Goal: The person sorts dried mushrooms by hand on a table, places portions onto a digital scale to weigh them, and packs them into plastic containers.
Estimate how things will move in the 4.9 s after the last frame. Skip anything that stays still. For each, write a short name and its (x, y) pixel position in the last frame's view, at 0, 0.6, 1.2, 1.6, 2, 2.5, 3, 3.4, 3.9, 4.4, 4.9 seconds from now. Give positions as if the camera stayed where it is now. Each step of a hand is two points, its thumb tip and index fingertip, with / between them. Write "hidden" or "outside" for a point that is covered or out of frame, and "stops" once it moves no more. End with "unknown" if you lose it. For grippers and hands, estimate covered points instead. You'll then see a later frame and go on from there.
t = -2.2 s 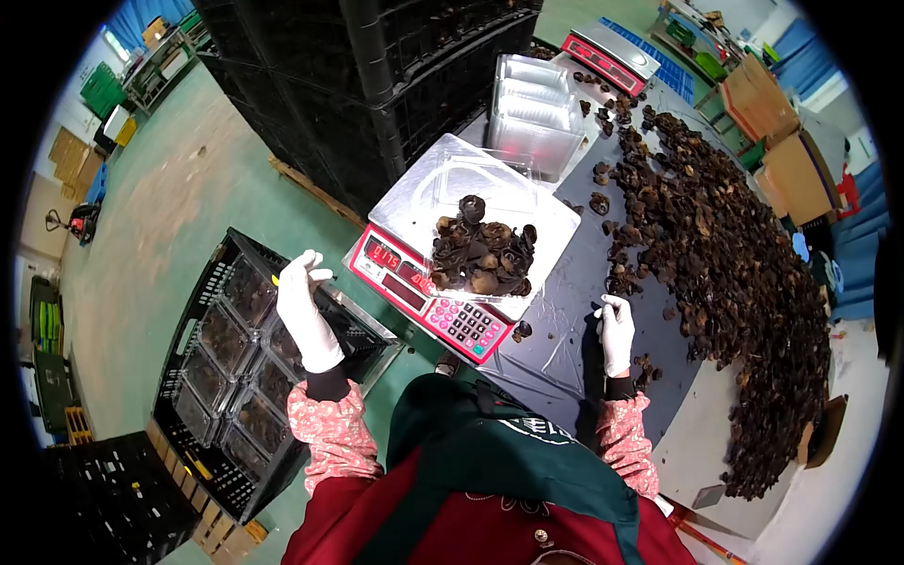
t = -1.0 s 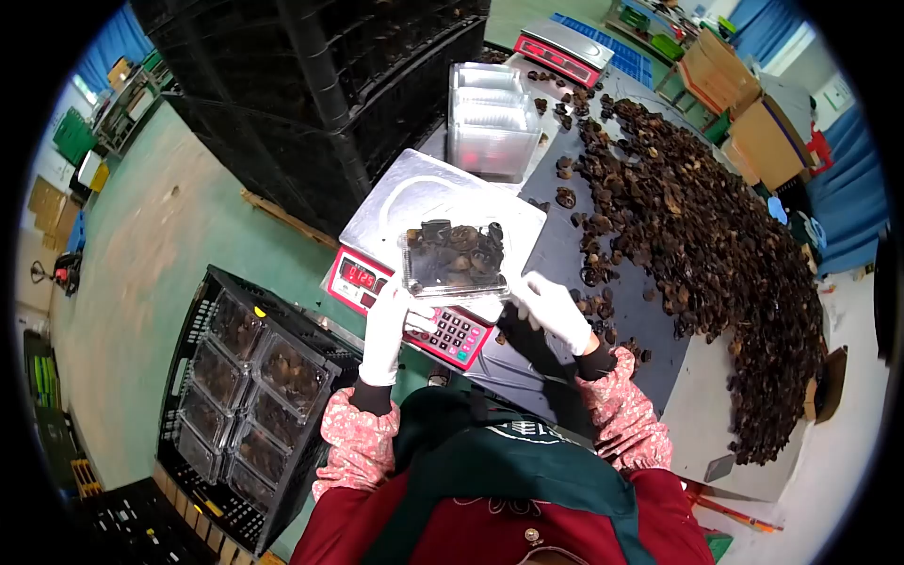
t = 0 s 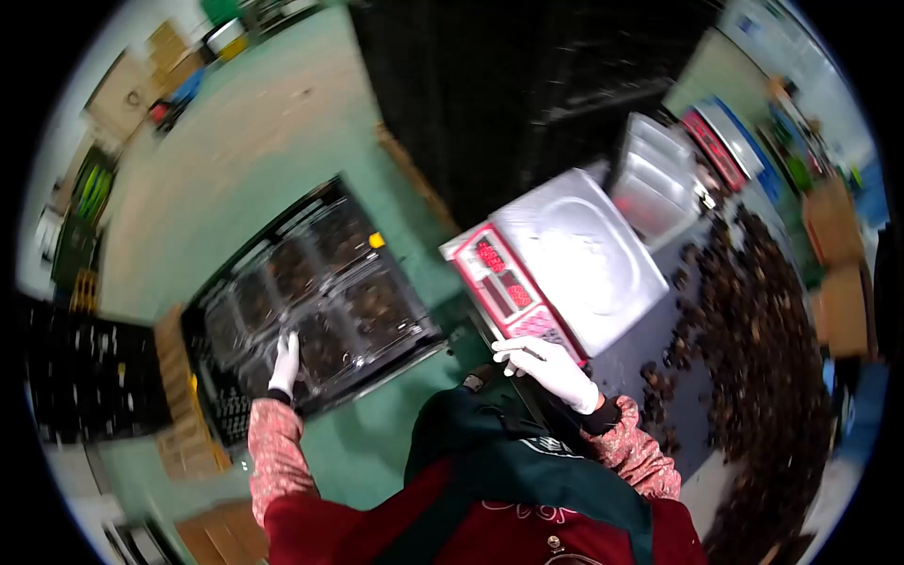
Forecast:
clear plastic clamshell container: (322, 346) hidden hidden hidden hidden hidden hidden hidden (374, 311) stops
clear plastic clamshell container: hidden (644, 203) (650, 145) (588, 270) stops
small handful of dried mushrooms: hidden hidden hidden hidden hidden (734, 386) (734, 375) (657, 303) (588, 263) (614, 276) hidden
handful of dried mushrooms: hidden hidden hidden hidden hidden hidden (711, 397) (707, 364) (605, 231) (616, 283) (632, 289)
left hand: (291, 337)/(290, 335) (642, 210)/(648, 204) (651, 165)/(647, 161) (585, 309)/(584, 293) (684, 379)/(694, 379) (724, 392)/(729, 385) (722, 364)/(723, 362) (610, 275)/(621, 272) (560, 256)/(570, 232) (555, 251)/(580, 233) (673, 386)/(686, 374)
right hand: (513, 357)/(497, 347) (615, 402)/(614, 396) (720, 433)/(735, 438) (723, 379)/(743, 370) (701, 397)/(704, 392) (714, 419)/(738, 413) (713, 398)/(718, 392) (719, 368)/(717, 360) (604, 239)/(606, 233) (616, 302)/(626, 281) (689, 385)/(720, 376)

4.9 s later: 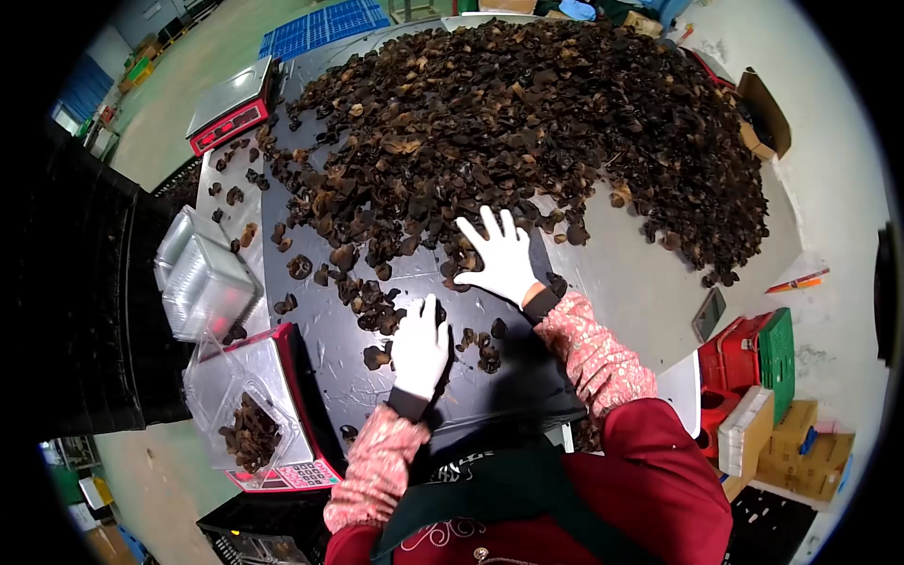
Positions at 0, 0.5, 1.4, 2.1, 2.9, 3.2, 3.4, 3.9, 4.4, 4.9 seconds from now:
small handful of dried mushrooms: hidden (403, 335) (230, 460) hidden hidden hidden hidden hidden hidden hidden
handful of dried mushrooms: (473, 247) (470, 244) (268, 333) (222, 435) (248, 416) hidden hidden hidden hidden hidden
left hand: (442, 323)/(430, 297) (417, 332)/(411, 328) (226, 467)/(216, 452) (259, 464)/(200, 440) (354, 467)/(349, 444) (364, 440)/(356, 426) (365, 439)/(358, 426) (346, 452)/(330, 434) (247, 473)/(241, 458) (225, 479)/(247, 458)
right hand: (460, 279)/(463, 219) (478, 256)/(470, 250) (247, 340)/(245, 329) (205, 438)/(197, 442) (388, 377)/(381, 365) (383, 368)/(368, 357) (383, 358)/(375, 349) (354, 372)/(346, 352) (207, 357)/(219, 333) (266, 410)/(273, 396)

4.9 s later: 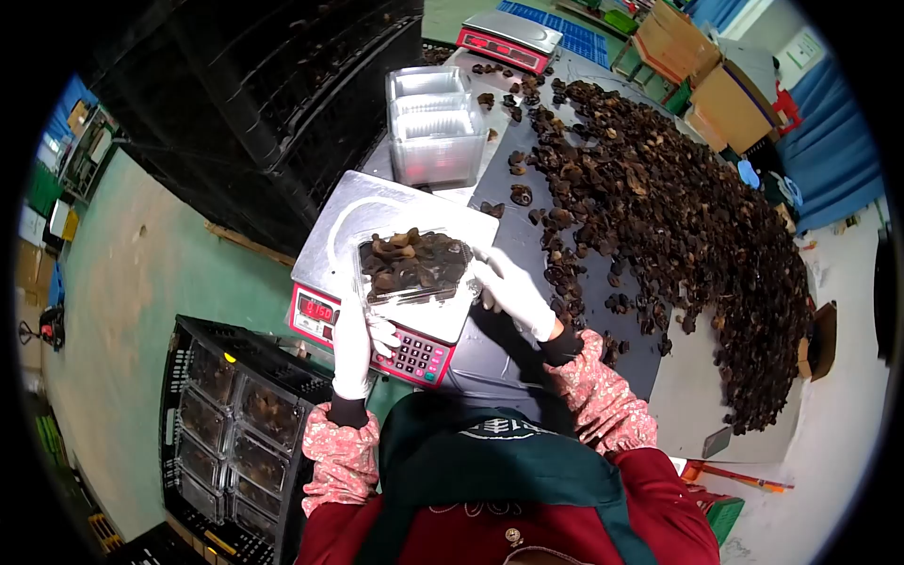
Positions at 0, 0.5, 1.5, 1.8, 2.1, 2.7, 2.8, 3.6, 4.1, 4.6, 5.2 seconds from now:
clear plastic clamshell container: (412, 264) (420, 264) (415, 272) (403, 290) (268, 431) (257, 492) hidden hidden hidden hidden hidden
clear plastic clamshell container: hidden hidden hidden hidden hidden hidden hidden (421, 137) (393, 218) (375, 237) (375, 237)
handful of dried mushrooms: hidden hidden hidden hidden hidden hidden hidden hidden hidden (574, 265) (559, 253)
left hand: (346, 294)/(370, 293) (372, 300)/(375, 286) (358, 416)/(372, 406) (399, 369)/(398, 346) (271, 462)/(267, 455) (222, 457)/(222, 474) (224, 366)/(225, 368) (416, 126)/(413, 130) (375, 247)/(382, 236) (506, 272)/(508, 253) (539, 248)/(540, 240)
right hand: (474, 267)/(473, 262) (485, 268)/(477, 274) (554, 259)/(542, 260) (403, 260)/(412, 241) (366, 399)/(348, 383) (417, 335)/(411, 326) (441, 317)/(435, 309) (608, 345)/(609, 342) (601, 260)/(623, 254) (610, 303)/(632, 293) (554, 265)/(559, 244)

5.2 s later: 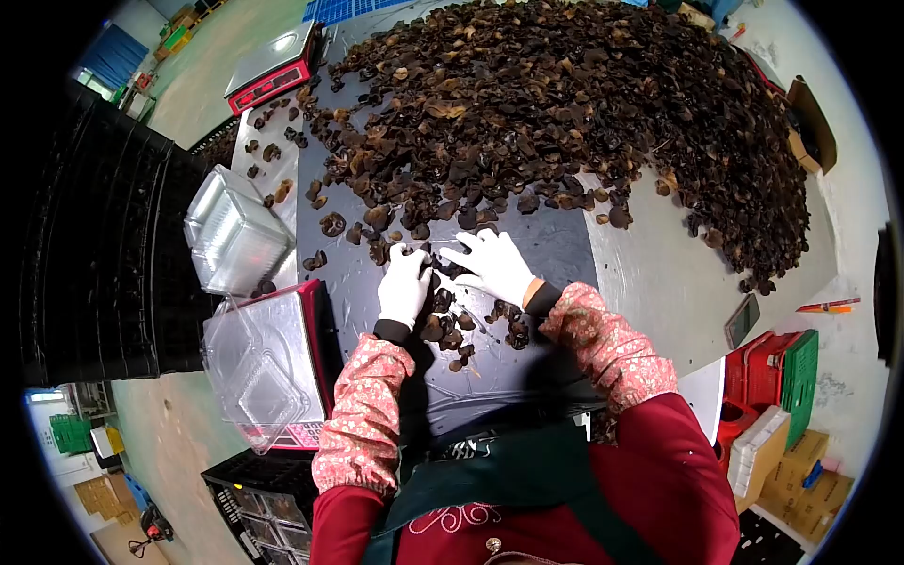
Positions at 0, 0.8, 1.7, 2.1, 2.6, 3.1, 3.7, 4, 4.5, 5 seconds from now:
small handful of dried mushrooms: (414, 260) (241, 415) (244, 409) hidden hidden hidden hidden hidden hidden hidden
handful of dried mushrooms: (452, 264) (270, 342) (260, 386) (260, 386) (260, 386) (260, 386) hidden hidden hidden hidden
small handful of dried mushrooms: hidden hidden (383, 335) (419, 325) (386, 333) (407, 332) (218, 411) hidden hidden hidden
handful of dried mushrooms: hidden hidden (490, 242) (466, 258) (519, 269) (428, 302) (254, 381) (227, 423) hidden hidden
small handful of dried mushrooms: hidden hidden hidden hidden hidden hidden hidden hidden (446, 325) (414, 325)
left hand: (429, 269)/(424, 259) (244, 410)/(237, 406) (386, 376)/(368, 346) (434, 333)/(414, 315) (389, 340)/(386, 311) (423, 322)/(413, 320) (209, 414)/(201, 403) (221, 412)/(214, 402) (442, 332)/(444, 313) (408, 323)/(423, 313)
right hand: (459, 281)/(447, 250) (269, 351)/(266, 346) (471, 249)/(497, 221) (462, 263)/(462, 261) (508, 264)/(517, 263) (441, 299)/(446, 296) (234, 406)/(239, 403) (236, 427)/(228, 412) (525, 315)/(526, 303) (501, 353)/(505, 334)

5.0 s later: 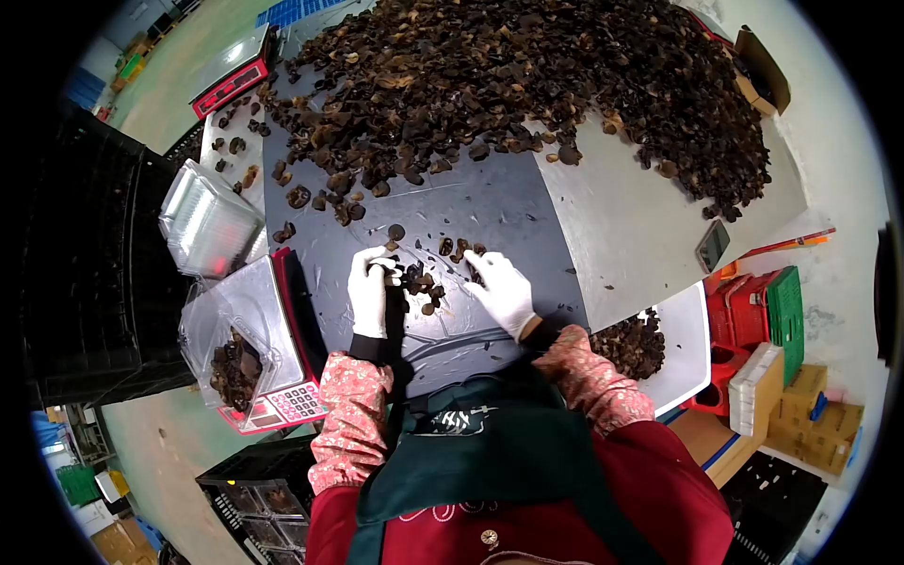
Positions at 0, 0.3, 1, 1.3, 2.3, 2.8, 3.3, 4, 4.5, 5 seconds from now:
small handful of dried mushrooms: (387, 264) (456, 253) (333, 325) (382, 310) (366, 311) (393, 281) (360, 307) (215, 374) hidden hidden
handful of dried mushrooms: (473, 263) (522, 277) (435, 254) (440, 271) (436, 295) (501, 253) (463, 278) (214, 369) hidden hidden
left hand: (382, 263)/(394, 252) (466, 258)/(455, 246) (326, 327)/(330, 299) (385, 303)/(382, 295) (362, 309)/(368, 296) (393, 278)/(387, 263) (370, 305)/(368, 298) (219, 381)/(206, 369) (367, 354)/(357, 337) (562, 386)/(575, 362)
right hand: (473, 281)/(474, 262) (525, 268)/(514, 260) (432, 255)/(431, 249) (433, 264)/(422, 252) (438, 304)/(430, 285) (491, 254)/(492, 246) (454, 260)/(449, 256) (222, 389)/(199, 370) (365, 286)/(360, 262) (575, 336)/(579, 330)

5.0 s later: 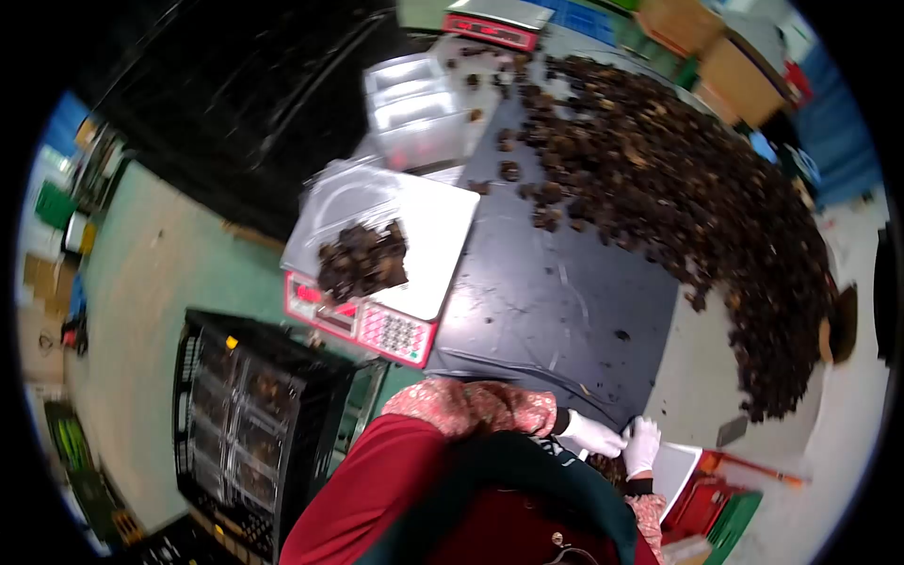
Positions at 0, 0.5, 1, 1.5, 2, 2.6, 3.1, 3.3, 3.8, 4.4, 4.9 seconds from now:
clear plastic clamshell container: (362, 257) (362, 257) (362, 257) (362, 257) (362, 257) (374, 252) (354, 259) (350, 261) (350, 261) (344, 262) (338, 261)
few dried mushroom pieces: hidden hidden (530, 188) (633, 262) (622, 313) (412, 214) (429, 218) (527, 258) hidden hidden hidden
left hand: (608, 458)/(619, 447) (532, 255)/(537, 248) (501, 195)/(494, 175) (565, 252)/(558, 241) (574, 312)/(583, 303) (340, 268)/(334, 234) (290, 280)/(292, 259) (373, 325)/(377, 312) (451, 337)/(460, 326) (284, 311)/(291, 295) (276, 323)/(283, 307)
right hand: (628, 429)/(632, 425) (588, 272)/(597, 243) (528, 199)/(529, 189) (629, 254)/(633, 261) (628, 293)/(622, 289) (390, 216)/(396, 205) (414, 193)/(409, 196) (529, 224)/(506, 231) (585, 276)/(584, 266) (373, 233)/(374, 219) (369, 221)/(374, 221)

